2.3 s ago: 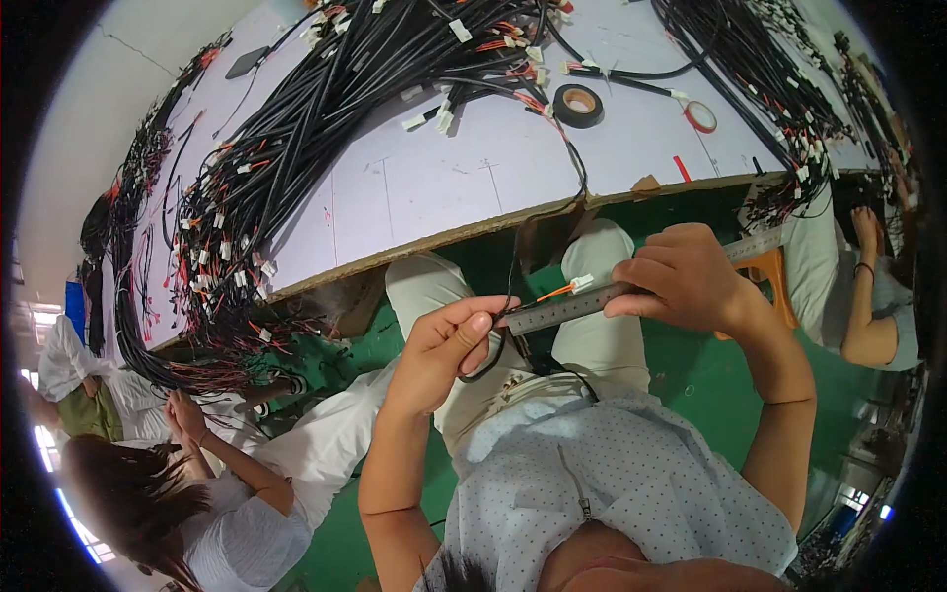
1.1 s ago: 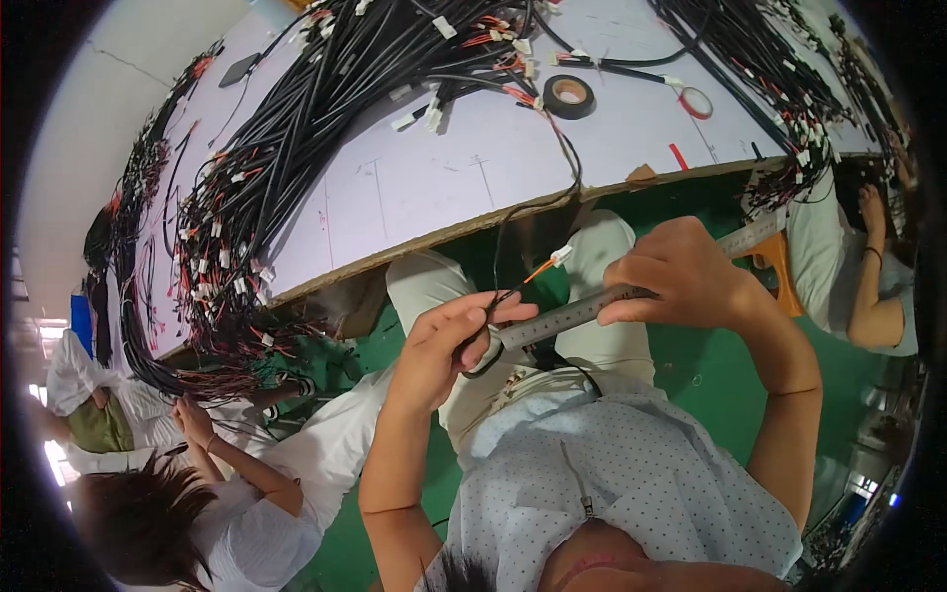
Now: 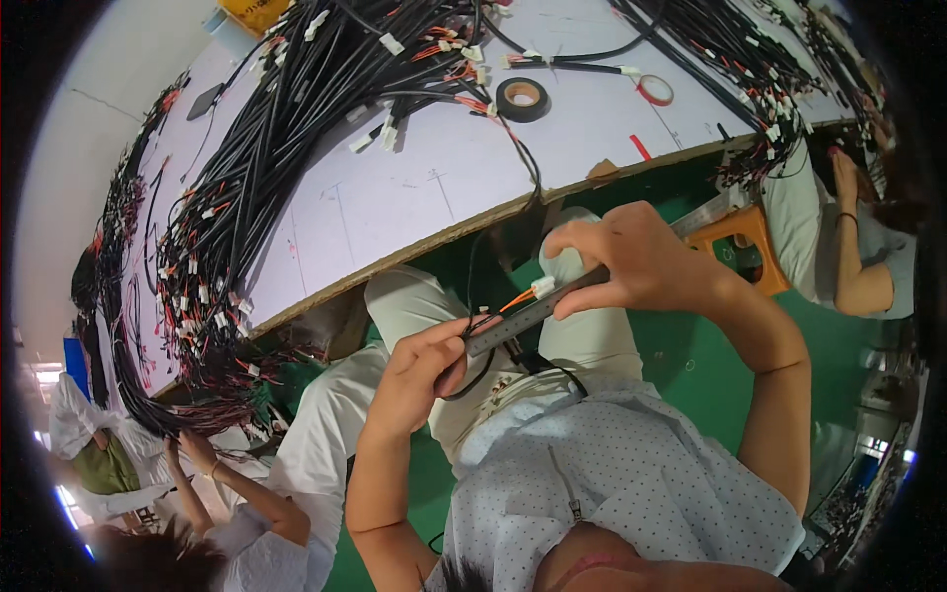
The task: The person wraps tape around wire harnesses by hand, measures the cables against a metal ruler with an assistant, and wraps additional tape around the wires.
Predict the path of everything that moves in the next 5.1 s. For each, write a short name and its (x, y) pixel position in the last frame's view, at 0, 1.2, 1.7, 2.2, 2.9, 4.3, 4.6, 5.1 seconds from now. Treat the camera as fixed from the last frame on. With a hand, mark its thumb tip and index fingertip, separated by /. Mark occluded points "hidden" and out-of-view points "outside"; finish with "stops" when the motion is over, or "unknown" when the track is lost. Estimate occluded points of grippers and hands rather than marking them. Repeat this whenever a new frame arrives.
metal ruler: (607, 275) (606, 272) (608, 270) (609, 271) (643, 232) (630, 30) stops
black wire harness with white connector: (468, 330) (471, 328) (475, 328) (480, 329) (457, 307) (490, 281) (502, 303) (515, 310)
left hand: (455, 343)/(485, 316) (456, 342)/(487, 315) (461, 338)/(489, 317) (462, 342)/(491, 319) (449, 316)/(477, 281) (475, 285)/(499, 257) (487, 312)/(509, 295) (501, 320)/(529, 329)
right hand: (569, 312)/(567, 256) (569, 317)/(571, 282) (568, 316)/(561, 277) (573, 318)/(569, 283) (616, 268)/(623, 228) (541, 254)/(527, 245) (520, 289)/(510, 282) (526, 295)/(523, 301)

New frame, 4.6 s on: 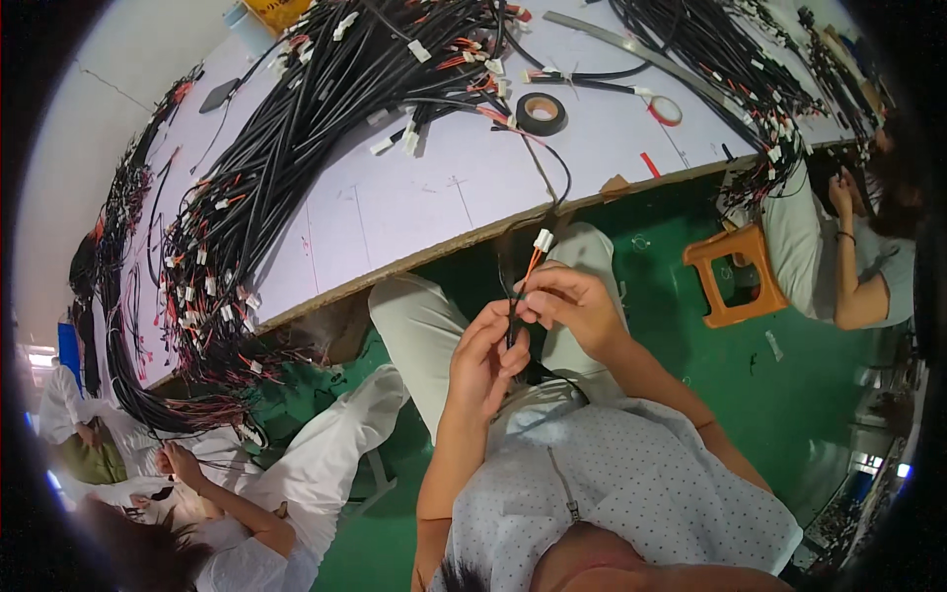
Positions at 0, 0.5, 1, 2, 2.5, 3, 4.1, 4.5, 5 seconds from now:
black wire harness with white connector: (513, 311) (526, 317) (527, 334) (526, 339) (531, 342) (534, 343) (521, 309) stops
left hand: (499, 318)/(521, 303) (512, 327)/(539, 337) (514, 338)/(539, 355) (519, 347)/(533, 339) (527, 347)/(542, 341) (529, 349)/(540, 341) (507, 323)/(529, 310) (509, 322)/(526, 322) (503, 318)/(520, 321)
right hand: (532, 297)/(522, 290) (538, 303)/(534, 309) (532, 320)/(529, 321) (535, 330)/(535, 329) (535, 337)/(540, 332) (535, 341)/(534, 337) (550, 308)/(534, 301) (541, 307)/(526, 302) (569, 280)/(557, 272)

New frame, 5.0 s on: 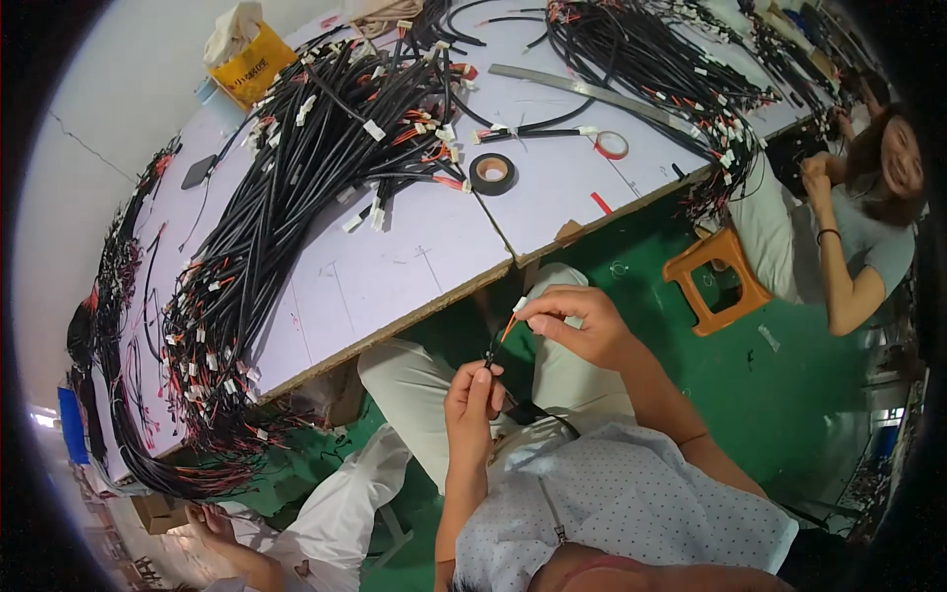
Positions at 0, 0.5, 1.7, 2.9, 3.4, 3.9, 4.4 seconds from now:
metal ruler: (592, 92) (592, 92) (592, 92) (592, 92) (597, 89) (524, 229) (499, 239)
black wire harness with white connector: (491, 355) (486, 355) (489, 364) (477, 382) (463, 382) (466, 373) (461, 363)
left hand: (482, 368)/(499, 367) (473, 364)/(492, 364) (474, 371)/(493, 368) (461, 379)/(464, 396) (443, 378)/(457, 377) (452, 369)/(461, 371) (455, 370)/(452, 363)
right hand: (537, 325)/(525, 319) (517, 390)/(514, 387) (507, 401)/(503, 394) (626, 209)/(616, 208) (622, 102)/(611, 85) (602, 216)/(578, 198) (529, 364)/(494, 354)

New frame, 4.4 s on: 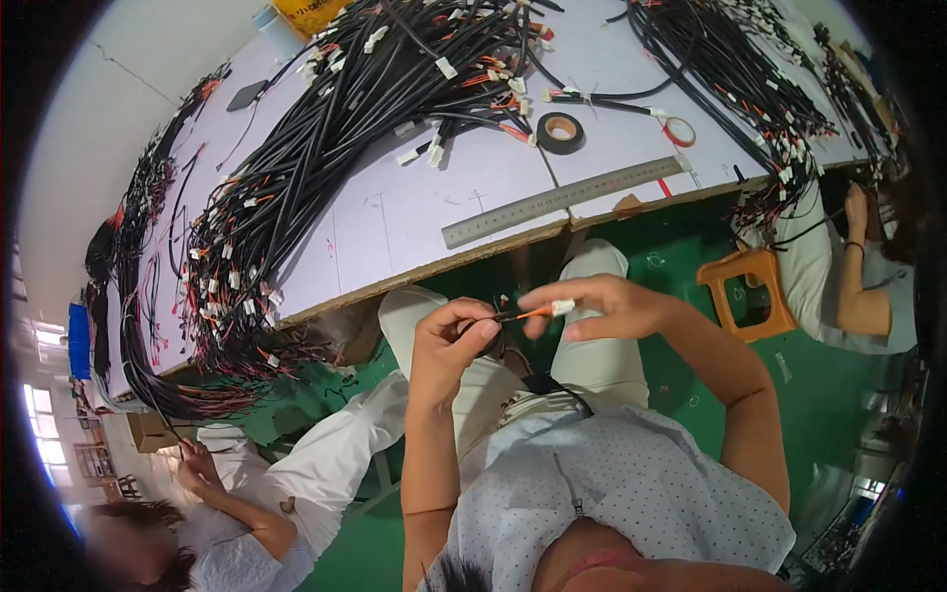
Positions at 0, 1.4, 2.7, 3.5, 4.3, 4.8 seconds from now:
black wire harness with white connector: (499, 317) (446, 244) stops
left hand: (491, 322)/(488, 315) (434, 248)/(432, 243) (434, 251)/(441, 238) stops
right hand: (568, 330)/(535, 314) (623, 188)/(622, 184) (632, 181)/(629, 177) (651, 174)/(652, 174) (655, 162)/(657, 168) (654, 163)/(663, 165)

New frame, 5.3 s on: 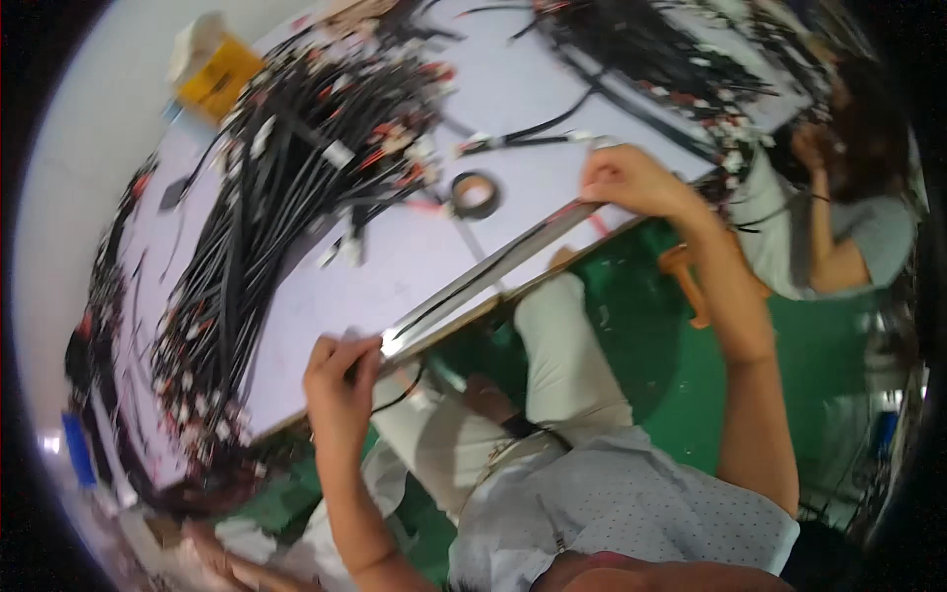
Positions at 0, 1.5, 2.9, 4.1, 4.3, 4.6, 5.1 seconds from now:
metal ruler: (494, 268) (494, 268) (494, 268) (494, 268) (485, 255) (483, 258) (568, 251)
black wire harness with white connector: (385, 349) (379, 344) (391, 340) (370, 344) (362, 336) (346, 311) (346, 292)
left hand: (371, 355)/(371, 341) (368, 359)/(365, 338) (366, 369)/(375, 342) (362, 350)/(362, 330) (351, 352)/(362, 334) (334, 333)/(353, 315) (334, 308)/(351, 288)
right hand: (583, 195)/(589, 193) (594, 190)/(604, 190) (600, 196)/(598, 198) (595, 238)/(594, 177) (605, 251)/(602, 188) (603, 246)/(593, 201) (668, 300)/(661, 293)

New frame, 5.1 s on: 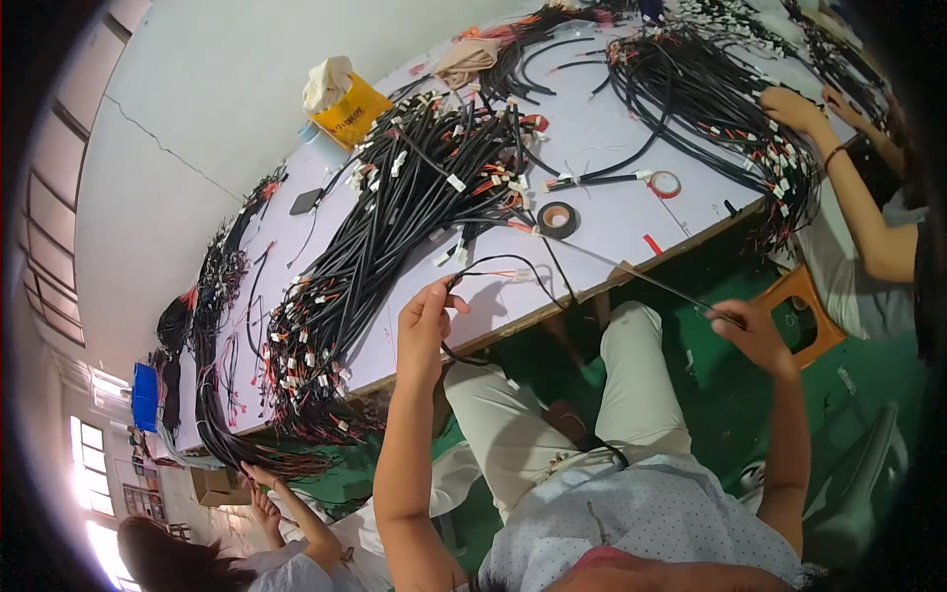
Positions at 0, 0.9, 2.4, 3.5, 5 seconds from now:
metal ruler: (636, 274) (597, 360) (561, 425) (528, 433) (527, 440)
black wire harness with white connector: (454, 278) (485, 322) (502, 379) (488, 395) (486, 402)
left hand: (444, 287)/(458, 278) (474, 324)/(487, 319) (497, 381)/(495, 376) (452, 382)/(451, 379) (445, 389)/(445, 384)
right hand: (720, 319)/(715, 314) (692, 384)/(705, 362) (567, 401)/(552, 394) (621, 443)/(612, 441) (624, 455)/(616, 449)

